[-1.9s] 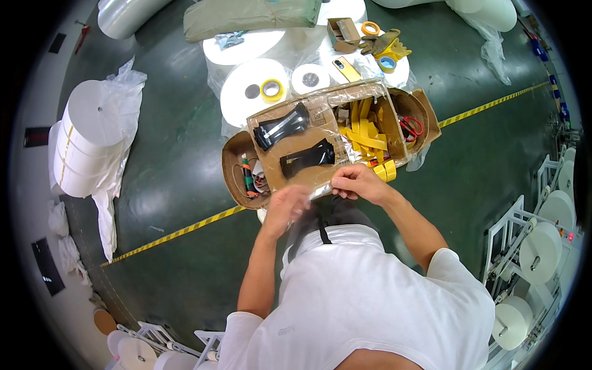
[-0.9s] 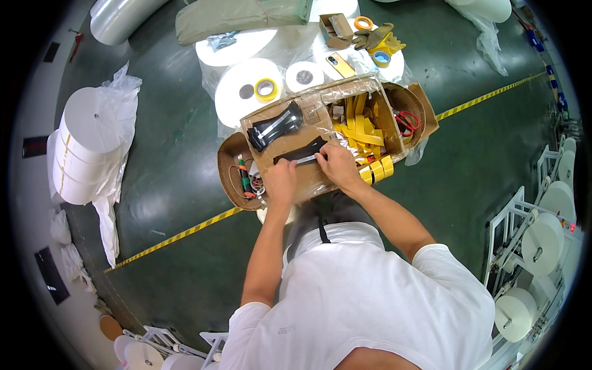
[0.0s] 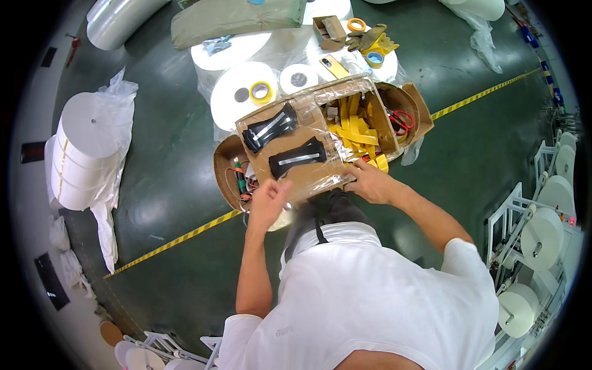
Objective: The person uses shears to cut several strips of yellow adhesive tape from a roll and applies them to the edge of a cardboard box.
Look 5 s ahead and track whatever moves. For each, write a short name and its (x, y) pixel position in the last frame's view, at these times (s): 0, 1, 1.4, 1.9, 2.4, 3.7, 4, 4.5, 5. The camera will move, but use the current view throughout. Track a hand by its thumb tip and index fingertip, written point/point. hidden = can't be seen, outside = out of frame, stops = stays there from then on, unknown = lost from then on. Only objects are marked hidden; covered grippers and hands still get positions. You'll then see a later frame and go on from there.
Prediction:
yellow-backed tape strip: (361, 167) (312, 183) (289, 161) hidden hidden hidden hidden hidden hidden
yellow-backed tape strip: (372, 166) (372, 166) (372, 166) (372, 166) (372, 166) (372, 162) (374, 157) (313, 185) (290, 161)
left hand: (291, 185)/(283, 194) (305, 189)/(301, 181) (269, 184)/(264, 176) (282, 177)/(281, 170) (274, 186)/(284, 190) (291, 198)/(278, 204) (341, 219)/(331, 219) (310, 187)/(307, 184) (260, 185)/(264, 175)
right hand: (354, 187)/(348, 185) (319, 195)/(310, 170) (308, 168)/(304, 153) (311, 186)/(312, 189) (324, 181)/(325, 186) (365, 187)/(362, 181) (371, 183)/(368, 181) (329, 204)/(321, 180) (309, 165)/(305, 153)

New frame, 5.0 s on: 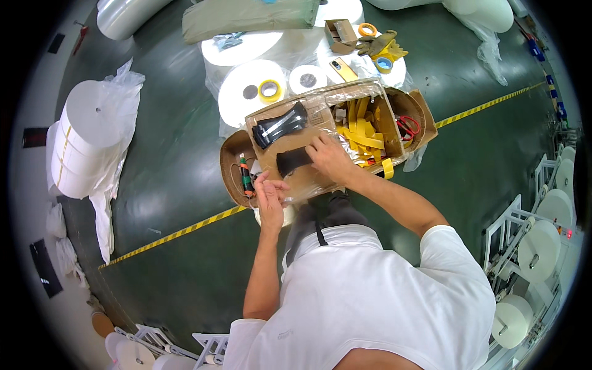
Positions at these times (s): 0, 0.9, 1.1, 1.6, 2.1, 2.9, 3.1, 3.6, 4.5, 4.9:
yellow-backed tape strip: (388, 167) (388, 167) (388, 167) (388, 167) (388, 167) (388, 167) (388, 167) (388, 167) (333, 176) (320, 181)
left hand: (265, 183)/(269, 174) (298, 190)/(300, 198) (297, 190)/(298, 203) (295, 196)/(299, 207) (292, 190)/(294, 201) (291, 159)/(283, 165) (293, 159)/(282, 165) (292, 157)/(280, 164) (341, 198)/(334, 192) (307, 183)/(303, 182)
right hand: (314, 165)/(311, 153) (325, 188)/(312, 171) (326, 193)/(319, 182) (322, 187)/(321, 178) (327, 170)/(328, 171) (310, 162)/(318, 160) (310, 161)/(318, 159) (311, 156)/(319, 153) (352, 201)/(345, 191) (326, 193)/(318, 165)

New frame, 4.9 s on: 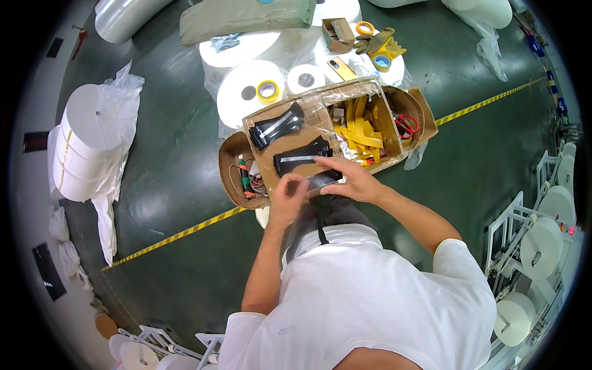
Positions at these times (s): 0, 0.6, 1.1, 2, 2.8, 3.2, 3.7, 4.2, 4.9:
stack of black and yellow tape strips: (302, 156) (302, 156) (302, 156) (302, 156) (302, 156) (302, 156) (302, 156) (302, 156) (293, 165)
yellow-backed tape strip: (319, 180) (293, 164) hidden hidden hidden hidden hidden hidden hidden
left hand: (306, 182)/(303, 181) (294, 187)/(277, 170) (319, 212)/(284, 157) (286, 186)/(291, 194) (291, 167)/(292, 167) (297, 163)/(291, 163) (299, 174)/(294, 175) (292, 172)/(286, 176) (293, 173)/(285, 171)
right hand: (325, 192)/(317, 164) (312, 177)/(307, 161) (306, 195)/(295, 178) (334, 177)/(333, 173) (314, 156)/(321, 154) (312, 153)/(319, 149) (311, 153)/(318, 149) (313, 151)/(316, 151) (303, 166)/(292, 153)

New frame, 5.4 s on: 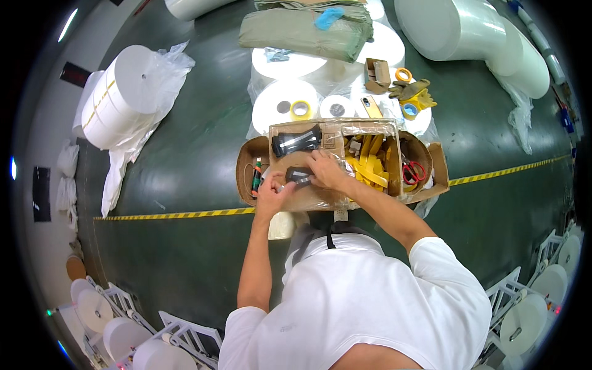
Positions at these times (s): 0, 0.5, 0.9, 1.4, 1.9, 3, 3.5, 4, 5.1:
red-handled shears: (413, 173) (413, 173) (413, 173) (413, 173) (413, 173) (413, 173) (413, 173) hidden (463, 193)
stack of black and yellow tape strips: (300, 176) (316, 197) (299, 176) (293, 140) (291, 143) (298, 139) (310, 128) stops
stack of black and yellow tape strips: (297, 142) (297, 142) (297, 142) (295, 142) (293, 143) (298, 139) (310, 128) stops
left hand: (296, 188)/(283, 176) (302, 187)/(302, 179) (285, 169)/(286, 165) (286, 151)/(274, 149) (295, 153)/(274, 140) (273, 161)/(264, 140) (259, 166)/(250, 153) (399, 187)/(398, 180) (451, 200)/(450, 178)
right hand: (312, 177)/(308, 163) (319, 191)/(317, 177) (308, 183)/(300, 184) (311, 140)/(311, 134) (310, 142)/(307, 131) (312, 146)/(305, 129) (341, 129)/(345, 121) (393, 156)/(398, 157) (442, 203)/(450, 174)

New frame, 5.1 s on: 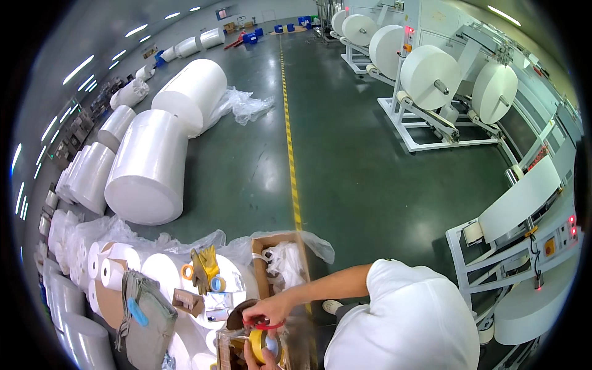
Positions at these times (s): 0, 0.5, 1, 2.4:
red-handled shears: (263, 325) outside outside outside
large yellow tape roll: (265, 346) outside outside outside
left hand: (265, 349)/(247, 343) outside outside outside
right hand: (274, 340)/(249, 327) outside outside outside

